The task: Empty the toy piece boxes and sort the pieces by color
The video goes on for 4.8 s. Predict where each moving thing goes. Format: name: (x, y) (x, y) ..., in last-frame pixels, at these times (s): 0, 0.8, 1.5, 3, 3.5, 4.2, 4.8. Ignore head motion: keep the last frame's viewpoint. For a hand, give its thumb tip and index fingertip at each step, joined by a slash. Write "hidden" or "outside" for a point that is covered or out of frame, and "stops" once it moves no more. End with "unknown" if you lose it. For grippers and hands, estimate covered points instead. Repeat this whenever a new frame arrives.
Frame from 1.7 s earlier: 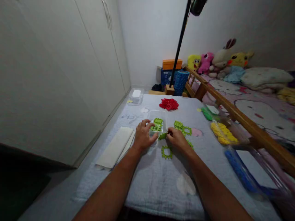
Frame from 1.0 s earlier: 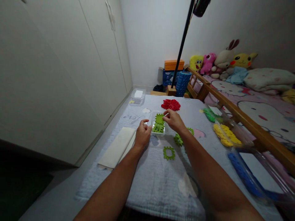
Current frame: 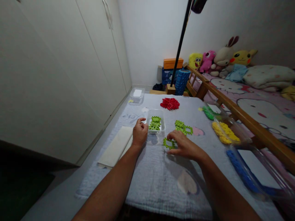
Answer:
lime green square frame piece: (169, 143) (156, 120) hidden hidden hidden hidden hidden
lime green toy piece: (179, 125) (179, 122) (179, 120) (154, 121) (155, 119) hidden hidden
right hand: (169, 151)/(168, 143) (169, 122)/(168, 121) (178, 124)/(179, 119) (158, 122)/(152, 120) (171, 118)/(166, 115) (155, 127)/(155, 128) (190, 131)/(188, 126)

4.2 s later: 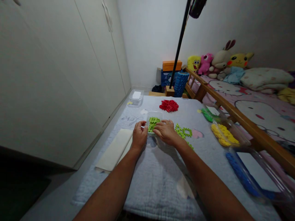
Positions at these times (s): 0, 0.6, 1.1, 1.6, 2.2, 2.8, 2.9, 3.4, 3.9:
lime green square frame piece: (187, 132) (188, 131) (159, 123) (155, 122) hidden hidden hidden hidden hidden
lime green triangle piece: (178, 128) (178, 128) (178, 128) (178, 128) (177, 130) (179, 128) (179, 126) (174, 120) (153, 121)
right hand: (154, 130)/(154, 131) (189, 134)/(187, 128) (158, 128)/(158, 120) (180, 128)/(179, 125) (182, 132)/(180, 129) (183, 131)/(182, 130) (184, 130)/(183, 129) (179, 124)/(178, 123) (156, 119)/(155, 115)

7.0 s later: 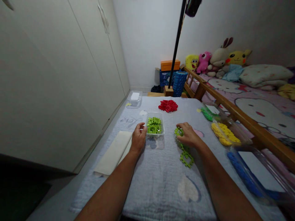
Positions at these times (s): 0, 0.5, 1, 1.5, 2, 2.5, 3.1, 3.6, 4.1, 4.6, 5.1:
lime green toy piece: (179, 132) (159, 124) (155, 122) hidden hidden hidden hidden hidden hidden hidden hidden
lime green triangle piece: (183, 147) (183, 147) (183, 147) (183, 148) (168, 128) (154, 124) hidden hidden hidden hidden hidden
lime green square frame piece: (187, 160) (187, 160) (187, 160) (187, 160) (187, 160) (187, 160) (184, 155) (168, 125) (155, 124) hidden hidden
left hand: (145, 127)/(145, 124) (145, 127)/(145, 124) (145, 127)/(145, 124) (146, 127)/(145, 124) (145, 127)/(145, 124) (144, 126)/(145, 124) (144, 127)/(145, 124) (144, 127)/(144, 124) (136, 125)/(138, 122) (140, 131)/(140, 128) (142, 129)/(142, 130)
right hand: (179, 136)/(176, 127) (160, 128)/(157, 119) (170, 129)/(168, 123) (182, 144)/(180, 143) (168, 123)/(167, 121) (157, 119)/(157, 116) (184, 161)/(180, 150) (166, 129)/(163, 121) (163, 124)/(161, 119) (168, 127)/(168, 128) (167, 128)/(167, 129)

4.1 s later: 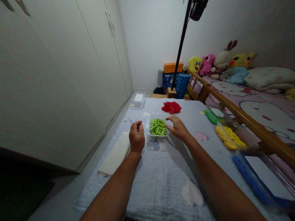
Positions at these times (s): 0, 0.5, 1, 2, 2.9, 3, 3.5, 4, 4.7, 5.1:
clear plastic box: (158, 126) (158, 126) (158, 126) (163, 127) stops
clear plastic lid: hidden hidden hidden (151, 109) (163, 121) stops
left hand: (141, 126)/(142, 123) (144, 132)/(144, 130) (145, 130)/(146, 131) (140, 122)/(141, 123) (154, 131)/(153, 136) (154, 131)/(153, 137) (153, 132)/(153, 137) (156, 132)/(154, 137) stops
right hand: (167, 126)/(165, 121) (172, 129)/(171, 130) (171, 130)/(170, 131) (175, 126)/(176, 122) (174, 129)/(171, 124) (173, 130)/(171, 124) (174, 131)/(172, 125) (174, 132)/(172, 125) (175, 132)/(173, 127) (175, 133)/(174, 127)

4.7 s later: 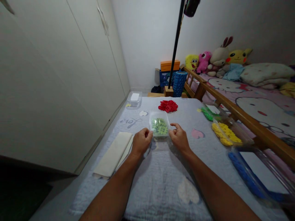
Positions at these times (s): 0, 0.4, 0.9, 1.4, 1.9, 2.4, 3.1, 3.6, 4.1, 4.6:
clear plastic box: (160, 127) (159, 127) (159, 127) (160, 127) (160, 127) (162, 127) (162, 124) (179, 121) (189, 115) (191, 107)
clear plastic lid: (159, 123) (159, 121) (159, 120) (160, 124) (160, 124) (162, 124) (162, 122) (179, 117) (190, 113) (191, 105)
left hand: (152, 131)/(149, 138) (151, 132)/(149, 138) (151, 131)/(149, 138) (151, 133)/(150, 139) (153, 133)/(150, 139) (157, 133)/(155, 140) (149, 130)/(149, 133) (156, 140)/(157, 139) (160, 128)/(159, 127) (156, 128)/(157, 128)
right hand: (171, 131)/(169, 126) (171, 132)/(170, 126) (172, 131)/(171, 127) (171, 132)/(170, 129) (171, 132)/(170, 127) (174, 131)/(174, 126) (160, 137)/(158, 137) (180, 128)/(178, 129) (186, 122)/(185, 121) (191, 108)/(189, 109)

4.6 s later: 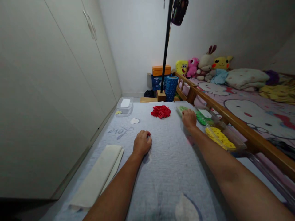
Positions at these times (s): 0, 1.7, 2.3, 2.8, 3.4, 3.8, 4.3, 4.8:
clear plastic box: (184, 112) (187, 102) (190, 102) stops
clear plastic lid: (184, 110) (187, 99) (190, 99) (192, 100) stops
right hand: (184, 114)/(182, 114) (183, 109)/(183, 107) (187, 109)/(187, 106) (189, 108)/(190, 107) (186, 109)/(189, 106) (188, 111)/(189, 108) (187, 111)/(189, 109) (171, 118)/(173, 114)

